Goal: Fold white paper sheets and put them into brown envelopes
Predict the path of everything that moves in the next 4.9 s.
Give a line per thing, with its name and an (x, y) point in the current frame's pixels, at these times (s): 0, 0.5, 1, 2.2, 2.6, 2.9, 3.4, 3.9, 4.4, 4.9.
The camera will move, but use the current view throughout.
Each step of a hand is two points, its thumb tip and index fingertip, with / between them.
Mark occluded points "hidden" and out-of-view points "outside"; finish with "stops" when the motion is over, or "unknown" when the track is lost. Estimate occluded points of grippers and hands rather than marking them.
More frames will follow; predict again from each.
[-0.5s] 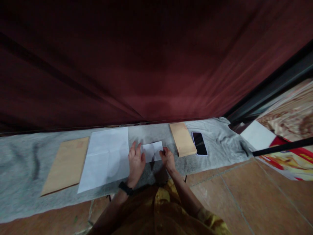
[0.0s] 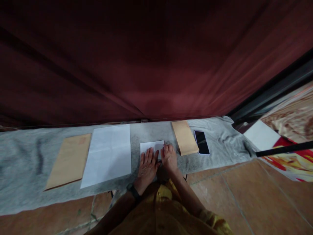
left hand: (156, 163)/(157, 152) (152, 162)/(150, 151) (155, 154)/(153, 144) (153, 154)/(151, 144) (148, 159)/(143, 149) (152, 159)/(151, 149) (149, 158)/(146, 148) (153, 159)/(154, 149) (154, 160)/(153, 149) (152, 158)/(148, 146)
right hand: (162, 151)/(162, 146) (157, 155)/(159, 145) (159, 155)/(161, 145) (157, 154)/(159, 144) (157, 153)/(160, 144) (157, 153)/(160, 144) (159, 154)/(161, 144) (161, 154)/(163, 145) (163, 146)/(163, 142) (162, 144)/(162, 147)

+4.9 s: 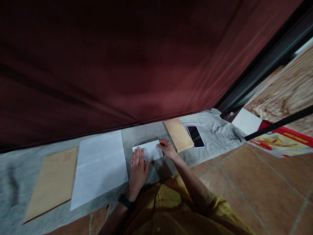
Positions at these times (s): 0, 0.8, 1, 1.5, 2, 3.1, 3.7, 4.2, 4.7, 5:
folded white paper: (148, 152) (150, 158) (150, 158) (149, 159) (150, 158) (149, 156) stops
left hand: (148, 160)/(143, 149) (143, 168)/(149, 161) (144, 169)/(150, 159) (145, 169)/(150, 158) (142, 169)/(151, 159) (141, 160)/(141, 154) (144, 160)/(139, 153) (139, 163)/(138, 154) (147, 159)/(146, 151) (148, 161)/(142, 151)
right hand: (157, 145)/(158, 148) (164, 165)/(157, 160) (164, 166)/(157, 161) (151, 162)/(150, 153) (156, 154)/(153, 148) (157, 152)/(158, 152) (160, 153)/(161, 153) (155, 158)/(152, 151) stops

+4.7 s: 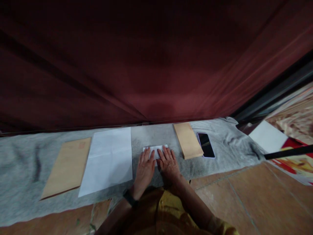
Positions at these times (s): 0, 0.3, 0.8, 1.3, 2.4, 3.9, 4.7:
left hand: (152, 161)/(152, 152) (154, 162)/(149, 151) (153, 161)/(147, 151) (149, 163)/(145, 152) (151, 181)/(148, 165) (155, 157)/(156, 150) (149, 159)/(145, 154)
right hand: (159, 161)/(158, 151) (159, 161)/(159, 151) (162, 156)/(163, 146) (159, 159)/(160, 149) (164, 158)/(165, 148) (168, 153)/(164, 150) unknown

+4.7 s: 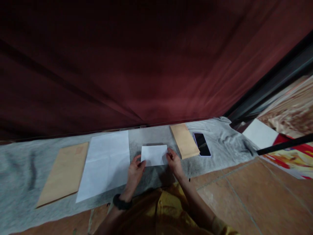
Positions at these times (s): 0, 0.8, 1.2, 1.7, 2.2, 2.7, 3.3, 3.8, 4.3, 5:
left hand: (147, 160)/(143, 156) (146, 166)/(142, 158) (150, 166)/(151, 160) (154, 163)/(150, 152) (154, 164)/(151, 153) (156, 163)/(151, 153) (157, 169)/(157, 157) (156, 177)/(158, 165) stops

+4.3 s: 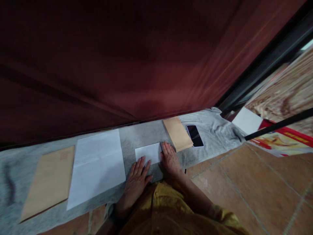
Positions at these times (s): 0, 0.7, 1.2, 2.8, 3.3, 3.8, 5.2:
left hand: (150, 175)/(150, 162) (150, 175)/(152, 163) (150, 175)/(152, 163) (146, 161)/(146, 162) (145, 163)/(143, 166) (136, 156)/(136, 161) (143, 160)/(141, 156)
right hand: (162, 155)/(161, 145) (158, 151)/(156, 143) (156, 146)/(155, 144) (156, 154)/(156, 155) unknown

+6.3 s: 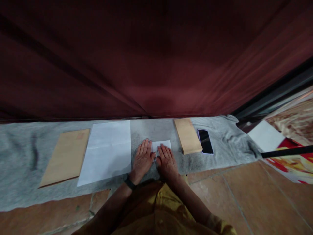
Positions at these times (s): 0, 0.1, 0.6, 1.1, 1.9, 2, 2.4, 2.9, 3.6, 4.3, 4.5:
brown envelope: (67, 156) (67, 156) (67, 156) (67, 156) (67, 156) (67, 156) (67, 156) (67, 156) (67, 156) (68, 157) (61, 160)
left hand: (153, 153)/(150, 143) (154, 153)/(150, 143) (152, 158)/(147, 147) (154, 165)/(154, 155) (150, 162)/(156, 154) (149, 162)/(156, 154) (147, 149)/(149, 148) (145, 154)/(146, 147) (140, 155)/(142, 150) (67, 164)/(46, 168) (51, 166)/(40, 171)
right hand: (158, 158)/(158, 148) (161, 159)/(162, 148) (164, 160)/(167, 149) (164, 162)/(167, 150) (165, 161)/(166, 151) (166, 160)/(165, 151) (171, 150)/(168, 151) (170, 148)/(168, 144) (154, 160)/(155, 149) stops

